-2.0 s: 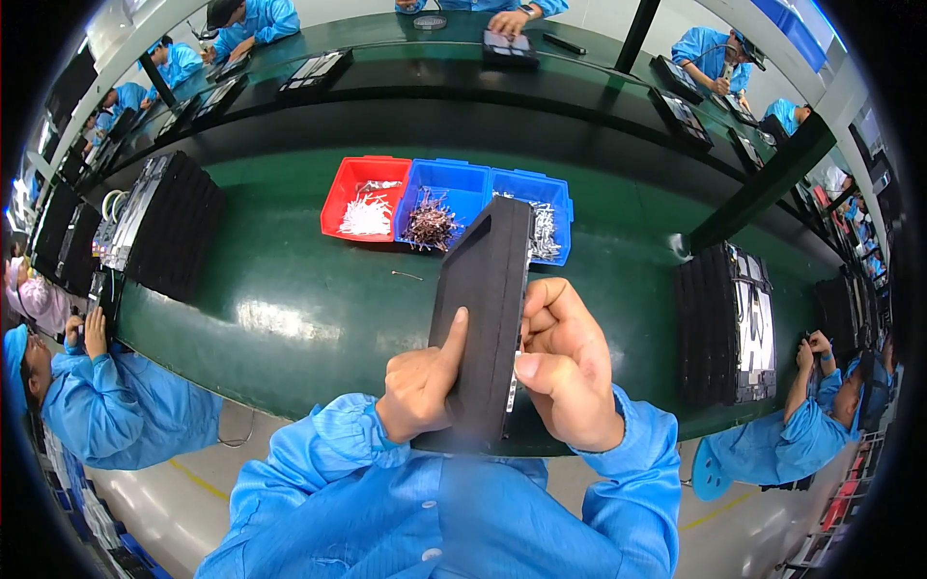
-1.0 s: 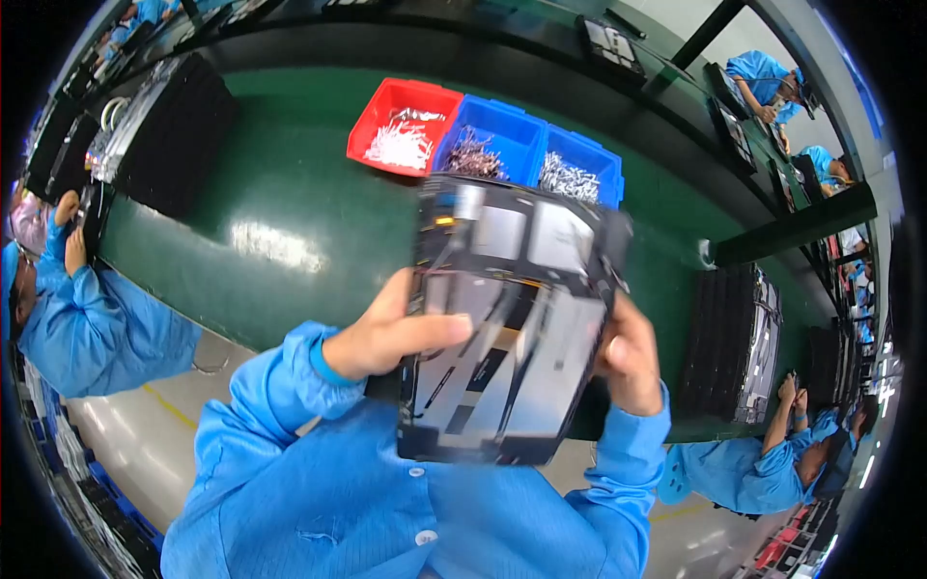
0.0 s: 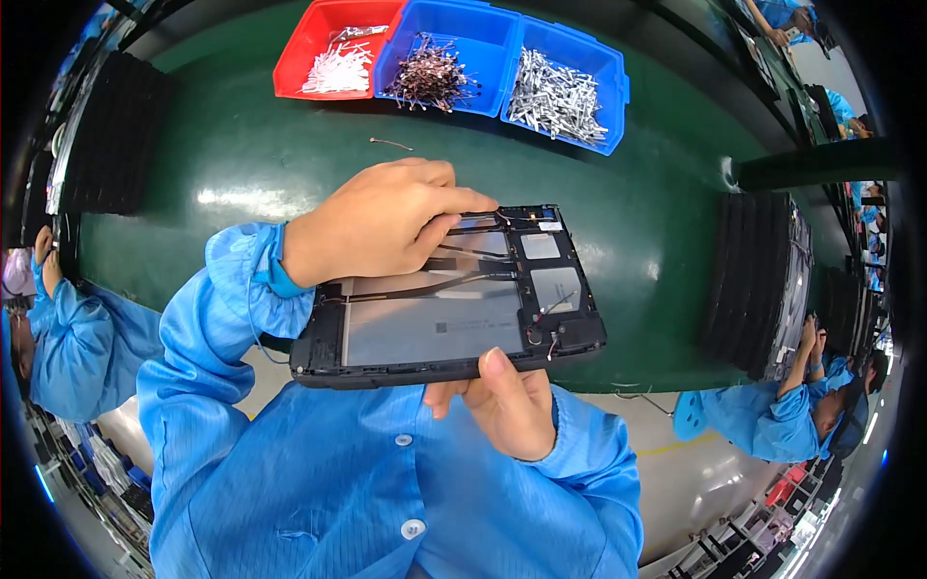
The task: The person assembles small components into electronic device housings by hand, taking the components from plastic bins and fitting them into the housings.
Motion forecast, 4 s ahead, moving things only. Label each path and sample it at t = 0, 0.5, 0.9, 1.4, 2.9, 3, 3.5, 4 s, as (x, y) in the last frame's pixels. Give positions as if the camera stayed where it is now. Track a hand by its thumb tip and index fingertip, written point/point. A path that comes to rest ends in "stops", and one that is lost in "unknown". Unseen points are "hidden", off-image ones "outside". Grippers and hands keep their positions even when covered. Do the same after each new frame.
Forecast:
black tablet housing with silver inner panel: (452, 300) (519, 286) (525, 282) (533, 279) (798, 301) (799, 299) (803, 300) (807, 272)
left hand: (447, 218)/(487, 205) (418, 368)/(432, 263) (412, 378)/(423, 288) (467, 247)/(457, 234) unknown
right hand: (496, 349)/(443, 347) (583, 314)/(585, 281) (587, 297)/(602, 256) (571, 313)/(601, 270) (819, 283)/(807, 272) (819, 282)/(806, 272) (818, 291)/(827, 284) (780, 303)/(822, 250)

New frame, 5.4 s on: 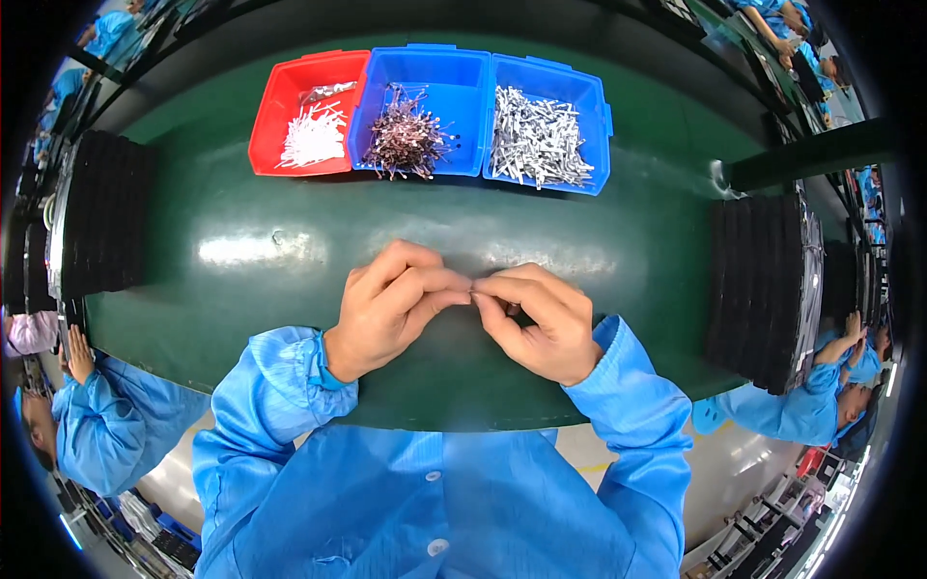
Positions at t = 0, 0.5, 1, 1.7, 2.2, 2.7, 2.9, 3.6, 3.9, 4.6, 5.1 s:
short thin wire: (472, 291) (474, 295) (471, 297) (467, 292) (461, 297) (469, 284) (466, 291) (467, 270) (455, 269) (449, 270) (459, 273)
left hand: (459, 293)/(458, 279) (461, 300)/(461, 286) (461, 304)/(473, 284) (457, 297)/(461, 283) (455, 303)/(453, 294) (457, 292)/(469, 276) (451, 294)/(465, 280) (436, 269)/(440, 261) (429, 266)/(429, 259) (429, 268)/(428, 263) unknown
right hand: (484, 295)/(482, 284) (481, 300)/(484, 295) (474, 301)/(485, 297) (470, 303)/(481, 298) (468, 304)/(478, 302) (479, 295)/(478, 292) (474, 302)/(472, 296) (500, 281)/(509, 279) (654, 179)/(646, 180) (657, 128)/(654, 133) (645, 138)/(644, 135)

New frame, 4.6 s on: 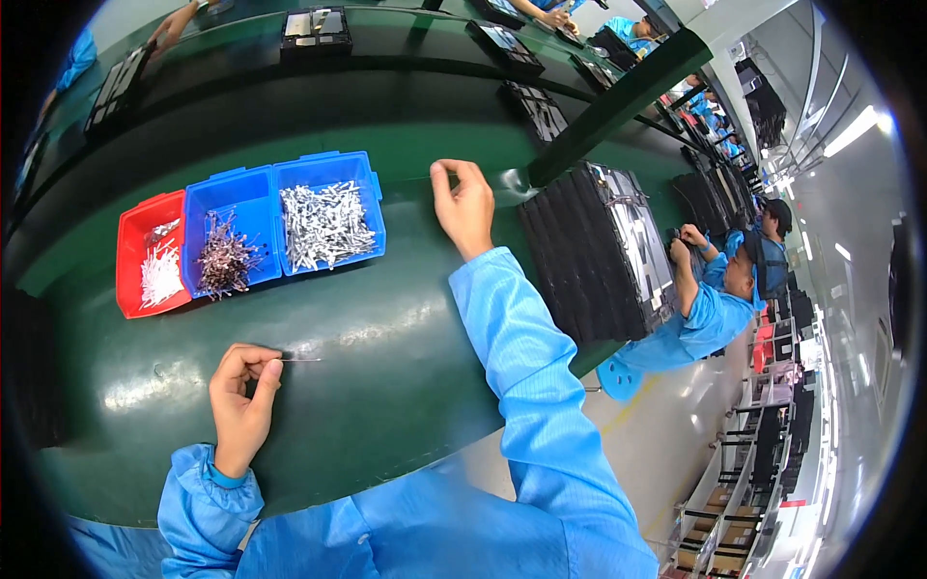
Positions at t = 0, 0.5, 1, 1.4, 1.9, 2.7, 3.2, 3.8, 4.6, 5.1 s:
black tablet housing with silver inner panel: (537, 111) (537, 111) (537, 111) (500, 104) (490, 122) (447, 361) (439, 368) (356, 406) stops
short thin wire: (300, 359) (307, 359) (315, 359) (313, 358) (317, 354) (389, 395) (435, 394) (336, 422) (296, 402) (293, 402)
right hand: (442, 167)/(443, 172) (435, 180)/(435, 178) (486, 147)/(535, 151) (497, 130)/(514, 136) (487, 137)/(473, 136) (475, 482)/(425, 475) (498, 361)/(504, 336) (386, 316)/(386, 284) (302, 412)/(286, 386) (307, 397)/(301, 389)

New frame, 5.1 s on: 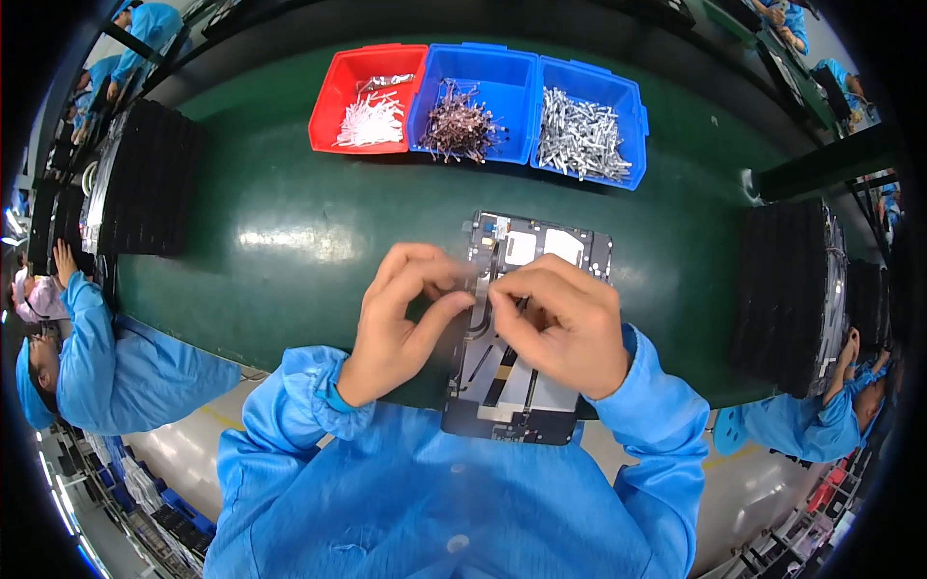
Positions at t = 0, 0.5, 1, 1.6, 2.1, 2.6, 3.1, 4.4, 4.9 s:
short thin wire: (482, 295) (481, 270) (478, 273) (475, 274) (475, 275) (475, 277) (484, 274) hidden hidden
left hand: (459, 294)/(460, 270) (462, 272)/(466, 255) (466, 272)/(460, 270) (462, 275)/(456, 271) (460, 271)/(455, 268) (463, 274)/(459, 273) (464, 275)/(461, 270) (493, 257)/(480, 257) (493, 232)/(498, 240)
right hand: (502, 296)/(501, 285) (499, 284)/(502, 277) (502, 289)/(502, 284) (495, 289)/(501, 284) (497, 292)/(504, 287) (498, 294)/(504, 289) (505, 288)/(512, 282) (559, 159)/(556, 149) (564, 198)/(561, 191)

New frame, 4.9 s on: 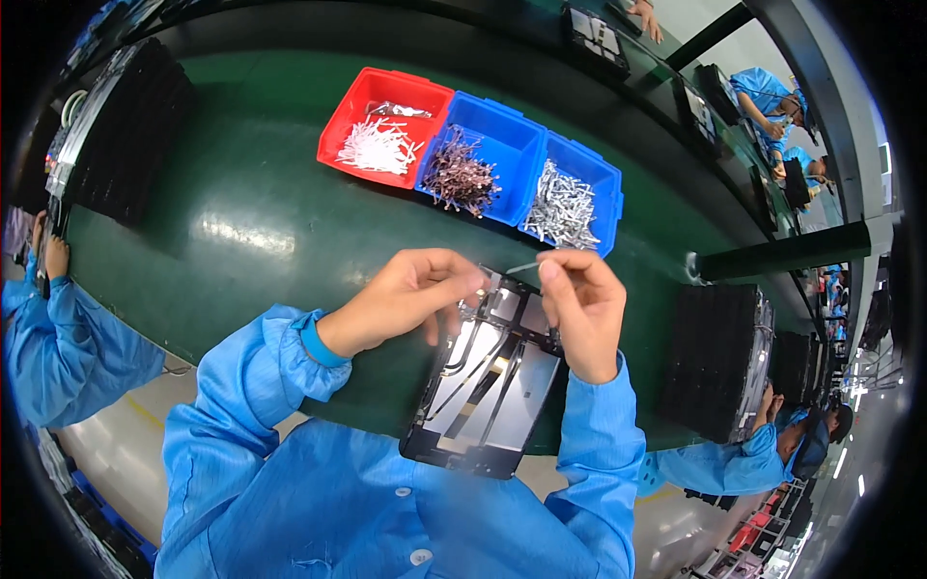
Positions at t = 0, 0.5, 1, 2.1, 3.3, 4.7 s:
black tablet housing with silver inner panel: (485, 375) (485, 375) (485, 375) (489, 373) (470, 294) (481, 295)
small silver button strip: (521, 268) (487, 295) (475, 302) (528, 381) (551, 419) (549, 421)
left hand: (479, 282)/(476, 289) (479, 290)/(477, 293) (468, 286)/(467, 297) (429, 382)/(425, 331) (459, 345)/(472, 297) (473, 354)/(485, 301)
right hand: (546, 264)/(542, 257) (497, 306)/(500, 294) (492, 308)/(496, 300) (529, 382)/(536, 380) (561, 420)/(566, 418) (559, 420)/(562, 421)

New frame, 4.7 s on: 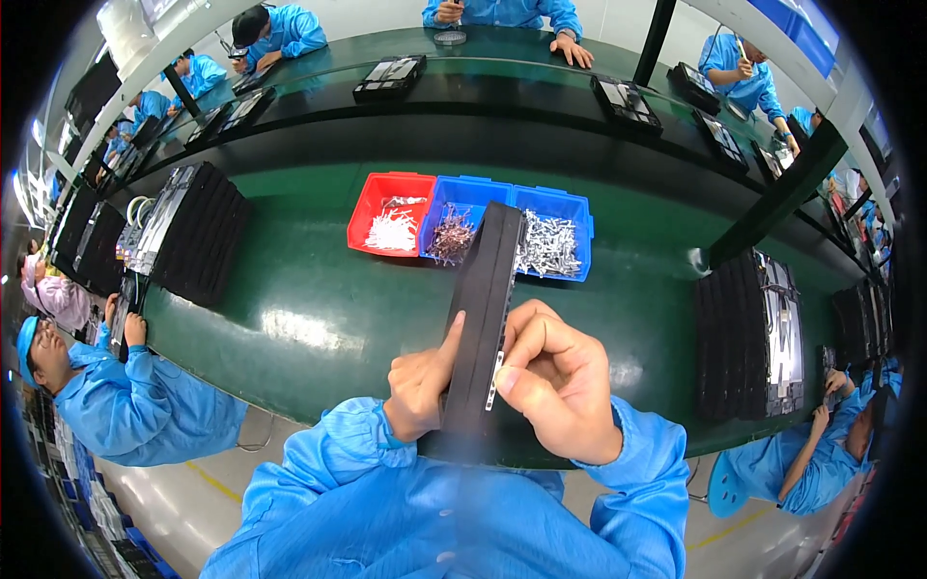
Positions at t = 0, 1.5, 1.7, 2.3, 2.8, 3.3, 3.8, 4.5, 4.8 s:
black tablet housing with silver inner panel: (482, 326) (487, 322) (488, 326) (488, 324) (437, 298) (577, 329) (800, 336) (793, 335) (787, 332)
left hand: (474, 368)/(464, 318) (477, 369)/(469, 316) (475, 368)/(468, 316) (477, 372)/(469, 317) (430, 345)/(426, 316) (484, 350)/(494, 336) (477, 335)/(478, 330) stops
right hand: (502, 379)/(507, 381) (503, 408)/(518, 338) (511, 363)/(514, 320) (500, 417)/(522, 328) (613, 319)/(613, 272) (655, 374)/(661, 340) (834, 357)/(828, 345) (823, 353)/(815, 348) (812, 358)/(825, 339)

